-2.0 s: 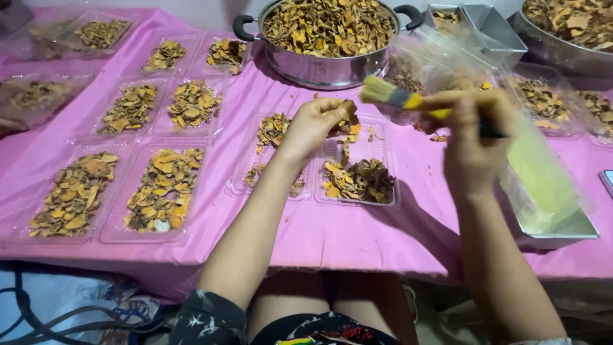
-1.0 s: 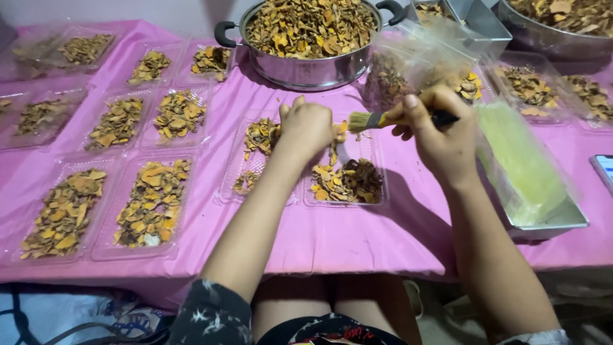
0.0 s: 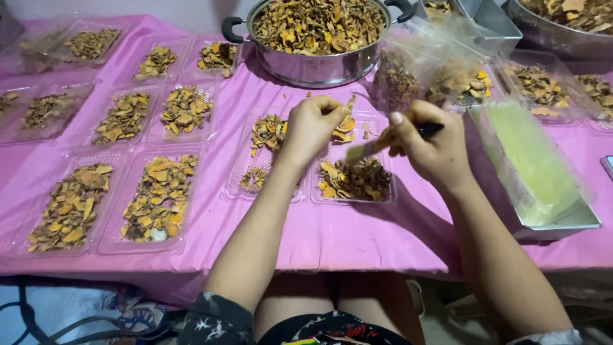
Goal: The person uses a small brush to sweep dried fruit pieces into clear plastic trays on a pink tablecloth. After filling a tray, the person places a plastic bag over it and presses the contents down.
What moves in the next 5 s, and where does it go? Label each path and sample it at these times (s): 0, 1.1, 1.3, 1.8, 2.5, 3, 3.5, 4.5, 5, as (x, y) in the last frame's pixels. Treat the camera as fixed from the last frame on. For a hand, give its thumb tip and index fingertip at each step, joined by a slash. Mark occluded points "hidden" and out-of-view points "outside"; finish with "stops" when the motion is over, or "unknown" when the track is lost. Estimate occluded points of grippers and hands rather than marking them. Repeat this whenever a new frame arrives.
small yellow and black brush: (388, 142) (390, 130) (392, 131) (395, 158) (383, 135) (376, 106) (375, 110) (380, 120) (384, 112)
open clear clamshell tray of dried slices: (309, 157) (302, 168) (301, 166) (301, 166) (301, 166) (294, 144) stops
left hand: (347, 112)/(348, 110) (337, 163)/(340, 163) (342, 139)/(352, 134) (351, 125)/(356, 118) (305, 138)/(297, 126) (342, 142)/(333, 116) (346, 145)/(346, 140) (337, 116)/(338, 108) (330, 111)/(334, 102)
right hand: (387, 114)/(393, 141) (392, 105)/(393, 129) (412, 125)/(403, 144) (410, 146)/(400, 161) (392, 118)/(389, 134) (379, 88)/(379, 99) (368, 94)/(373, 103) (395, 86)/(390, 100) (413, 85)/(402, 104)

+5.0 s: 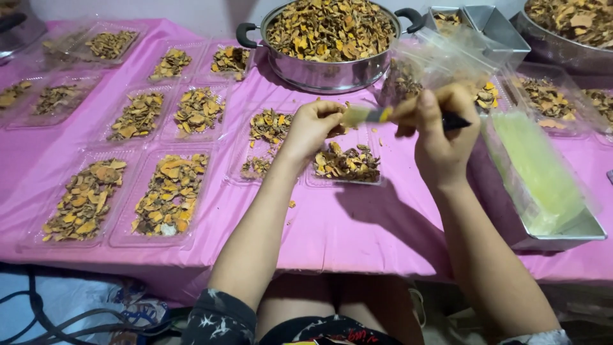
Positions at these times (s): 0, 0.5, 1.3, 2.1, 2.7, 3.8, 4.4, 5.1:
small yellow and black brush: (397, 116) (398, 124) (399, 111) (398, 124) (398, 123) (402, 117) (384, 122) (408, 114)
left hand: (342, 115)/(345, 107) (332, 124)/(331, 109) (349, 134)/(350, 132) (332, 132)/(324, 105) (345, 144)/(343, 142) (341, 151)/(345, 148) (336, 112)/(340, 106) (341, 113)/(334, 114)
right hand: (426, 91)/(415, 110) (405, 92)/(401, 114) (424, 92)/(414, 105) (411, 92)/(403, 113) (407, 93)/(402, 113) (426, 90)/(416, 108) (402, 96)/(398, 113) (429, 84)/(418, 103)

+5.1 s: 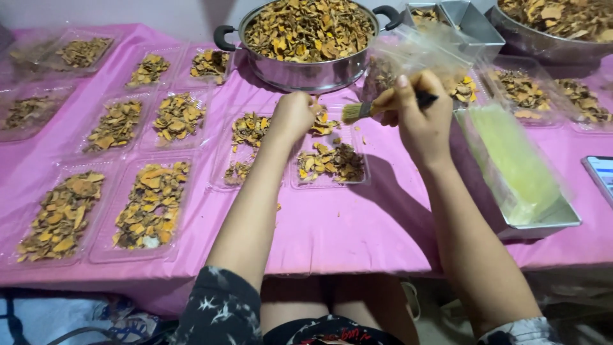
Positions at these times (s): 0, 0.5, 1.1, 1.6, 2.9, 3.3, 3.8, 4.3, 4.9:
small yellow and black brush: (383, 106) (386, 110) (375, 116) (365, 124) (376, 121) (376, 108) (388, 120) (387, 121) (377, 112)
left hand: (322, 109)/(316, 111) (343, 163)/(328, 151) (330, 133)/(332, 138) (337, 158)/(334, 152) (326, 119)/(327, 114) (319, 115)/(321, 110) (324, 109)/(324, 108) (326, 171)/(316, 160) (325, 147)/(326, 141)
right hand: (401, 76)/(392, 95) (395, 80)/(390, 97) (381, 89)/(379, 105) (368, 101)/(366, 116) (405, 88)/(398, 104) (407, 88)/(395, 102) (398, 93)/(393, 114) (391, 99)/(388, 117) (400, 103)/(381, 112)

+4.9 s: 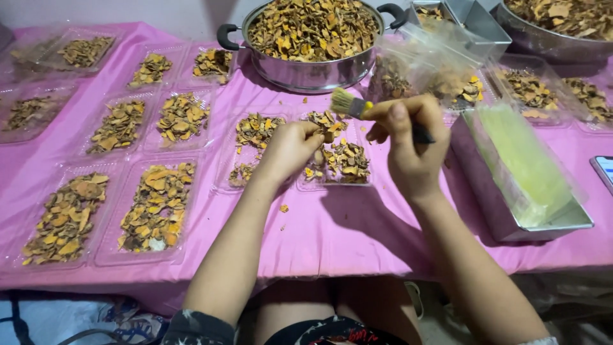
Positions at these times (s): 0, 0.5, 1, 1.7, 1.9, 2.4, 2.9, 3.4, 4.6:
small yellow and black brush: (377, 113) (355, 144) (376, 133) (382, 126) (380, 127) (380, 119) (381, 133) (393, 126) (398, 115)
left hand: (324, 147)/(325, 141) (325, 135)/(330, 135) (309, 116)/(314, 108) (342, 166)/(333, 149) (337, 152)/(330, 153) (328, 120)/(334, 113) (322, 115)/(326, 108) (324, 110)/(328, 104) (341, 116)/(346, 106)
right hand: (400, 104)/(381, 114) (374, 130)/(361, 148) (403, 111)/(389, 131) (395, 111)/(380, 128) (394, 111)/(382, 128) (423, 102)/(407, 116) (422, 103)/(407, 122) (430, 99)/(416, 119) (436, 95)/(421, 109)

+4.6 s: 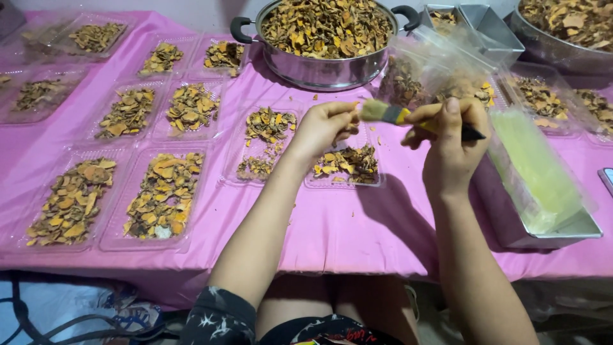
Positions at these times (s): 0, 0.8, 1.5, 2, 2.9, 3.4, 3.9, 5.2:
small yellow and black brush: (414, 118) (404, 120) (407, 120) (392, 140) (423, 122) (417, 124) (407, 122) (402, 119)
left hand: (353, 116)/(357, 107) (346, 109)/(354, 92) (346, 155)/(348, 154) (345, 118)/(352, 105) (367, 170)/(355, 150) (346, 143)/(346, 143) (348, 102)/(353, 99) (342, 135)/(336, 137)
right hand: (454, 99)/(437, 113) (434, 106)/(418, 119) (429, 102)/(417, 118) (419, 110)/(410, 132) (466, 98)/(446, 115) (453, 97)/(439, 118) (462, 101)/(437, 124) (448, 101)/(421, 123)

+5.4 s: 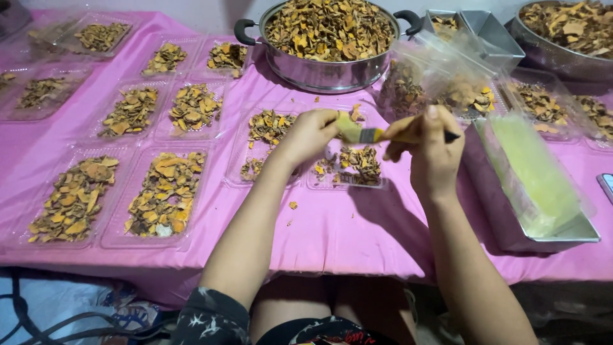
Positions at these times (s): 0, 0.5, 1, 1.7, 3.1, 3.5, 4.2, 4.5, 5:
small yellow and black brush: (391, 136) (410, 117) (411, 128) (414, 122) (380, 144) (392, 141) (375, 138) (391, 132) (408, 123)
left hand: (342, 127)/(340, 133) (342, 113)/(343, 126) (338, 118)/(338, 104) (353, 134)/(353, 141) (330, 154)/(325, 152) (338, 150)/(345, 154) (342, 160)/(336, 158) (357, 178)/(355, 163) (351, 130)/(354, 136)
right hand: (435, 108)/(415, 136) (465, 105)/(439, 123) (455, 103)/(433, 125) (457, 102)/(434, 124) (392, 120)/(380, 144) (403, 116)/(395, 141) (390, 114)/(378, 134) (401, 114)/(393, 132) (455, 105)/(435, 124)

